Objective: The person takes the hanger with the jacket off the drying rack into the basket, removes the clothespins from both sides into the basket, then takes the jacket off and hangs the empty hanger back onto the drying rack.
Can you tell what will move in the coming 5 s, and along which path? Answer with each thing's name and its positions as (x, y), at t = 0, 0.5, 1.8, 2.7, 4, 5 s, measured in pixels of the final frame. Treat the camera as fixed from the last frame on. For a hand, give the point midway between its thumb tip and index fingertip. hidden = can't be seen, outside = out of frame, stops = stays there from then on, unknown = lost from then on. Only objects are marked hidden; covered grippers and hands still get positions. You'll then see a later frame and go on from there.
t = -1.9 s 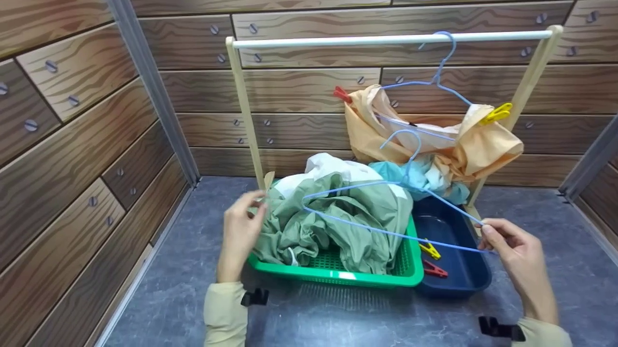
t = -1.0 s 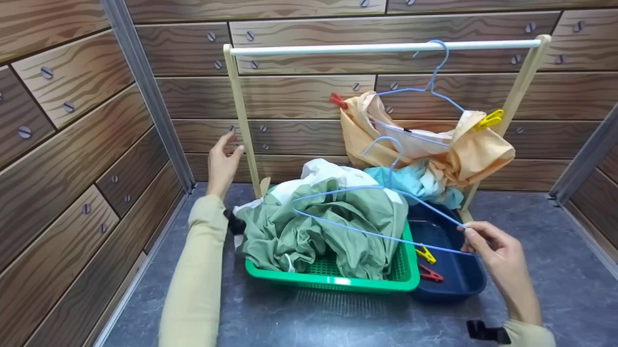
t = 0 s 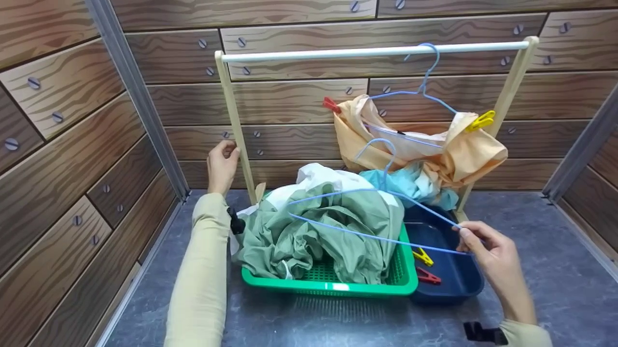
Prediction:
blue wire hanger: (380, 212) (371, 194) (346, 113) (345, 118) (349, 121) (349, 121)
left hand: (250, 152) (250, 153) (251, 155) (253, 159) (273, 219) (273, 208)
right hand: (461, 231) (455, 216) (419, 123) (411, 142) (398, 213) (381, 206)

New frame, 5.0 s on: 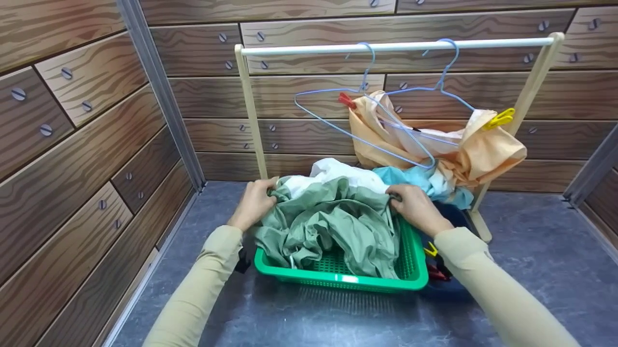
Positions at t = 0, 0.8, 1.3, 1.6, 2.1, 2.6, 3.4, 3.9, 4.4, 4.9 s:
green and white jacket: (330, 218) (341, 220) (340, 221) (339, 220) (345, 220) (340, 222) (340, 220) (339, 216) (342, 226) (342, 230)
left hand: (285, 200) (334, 248) (331, 226) (324, 188) (346, 180) (321, 193) (312, 185) (318, 180) (315, 220) (311, 239)
right hand: (393, 203) (379, 236) (381, 242) (386, 199) (368, 182) (369, 191) (376, 187) (376, 186) (390, 228) (394, 247)

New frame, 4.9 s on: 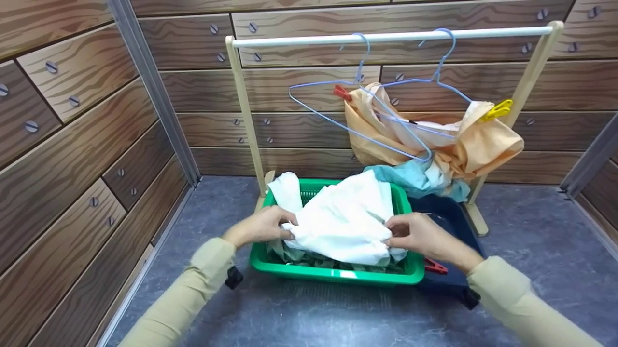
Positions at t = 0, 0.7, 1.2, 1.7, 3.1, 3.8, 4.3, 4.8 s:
left hand: (307, 234) (291, 191) (285, 186) (309, 193) (314, 242) (306, 222) (304, 216) (305, 221)
right hand: (390, 241) (367, 190) (377, 188) (380, 196) (386, 248) (399, 196) (387, 190) (384, 217)

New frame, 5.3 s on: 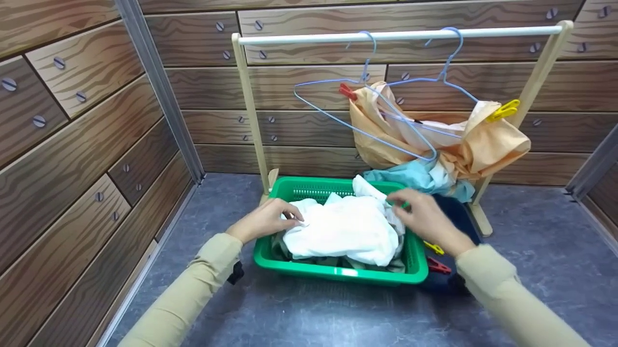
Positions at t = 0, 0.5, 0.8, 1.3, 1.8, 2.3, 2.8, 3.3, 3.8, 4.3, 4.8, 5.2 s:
peach and light blue jacket: (438, 146) (438, 146) (438, 146) (438, 146) (438, 146) (438, 146) (436, 145) (435, 145) (438, 141) (452, 142) (463, 147) (463, 150)
blue wire hanger: (439, 101) (439, 101) (439, 101) (439, 101) (439, 101) (439, 101) (439, 101) (439, 101) (445, 92) (465, 89) (483, 101) (480, 108)
red clothespin: (348, 92) (348, 92) (348, 92) (348, 92) (348, 92) (348, 92) (348, 92) (348, 92) (353, 85) (363, 77) (375, 85) hidden
yellow clothespin: (505, 110) (505, 110) (505, 110) (505, 110) (505, 110) (505, 110) (505, 110) (506, 109) (521, 96) (548, 97) (564, 115) (562, 122)
left hand: (312, 226) (310, 227) (305, 218) (267, 159) (265, 143) (264, 143) (265, 143) (266, 144) (265, 145) (265, 145) (286, 122) (402, 97)
right hand: (393, 209) (380, 210) (394, 210) (415, 224) (431, 237) (484, 169) (507, 129) (502, 129) (516, 116) (539, 118) (553, 135) (551, 141)

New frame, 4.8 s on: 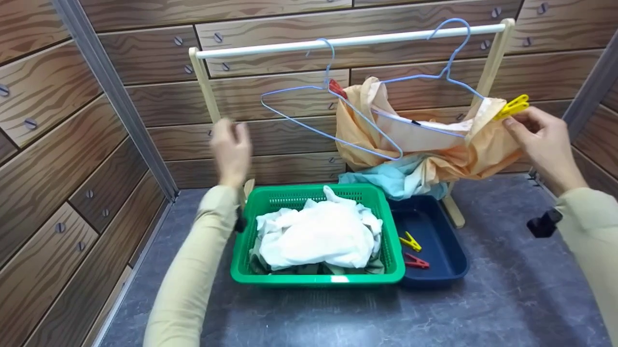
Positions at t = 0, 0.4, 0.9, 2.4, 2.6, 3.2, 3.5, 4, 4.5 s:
peach and light blue jacket: (428, 144) (427, 147) (434, 157) (429, 177) (424, 180) (404, 178) (390, 179) stops
blue wire hanger: (439, 99) (437, 106) (444, 118) (459, 183) (452, 195) (398, 179) (381, 188) (390, 197) (386, 192)
red clothespin: (338, 90) hidden hidden (354, 177) (351, 185) hidden hidden hidden hidden
yellow clothespin: (514, 107) (512, 114) (524, 123) (524, 190) (515, 204) (471, 188) (452, 194) (459, 216) (459, 206)
left hand: (254, 132) (364, 100) (369, 114) (397, 186) (394, 195) (342, 180) (325, 187) (328, 186) (322, 180)
right hand: (507, 126) (505, 132) (513, 144) (512, 206) (506, 215) (469, 203) (451, 207) (453, 225) (455, 217)

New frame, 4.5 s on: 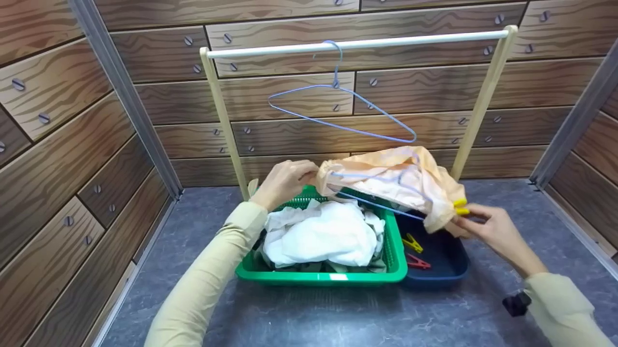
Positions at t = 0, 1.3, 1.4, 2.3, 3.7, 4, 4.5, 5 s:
peach and light blue jacket: (392, 182) (343, 183) (343, 184) (338, 193) (341, 197) stops
blue wire hanger: (389, 192) (329, 175) (326, 177) (316, 194) (327, 208) (332, 209) (340, 202) (340, 206)
yellow clothespin: (461, 207) (410, 173) (408, 174) (401, 187) (409, 207) (413, 206) (418, 205) (419, 205)
left hand: (326, 179) (259, 182) (259, 186) (255, 203) (260, 211) (262, 209) (239, 202) (247, 202)
right hand: (457, 218) (417, 196) (419, 198) (416, 211) (414, 209) (418, 208) stops

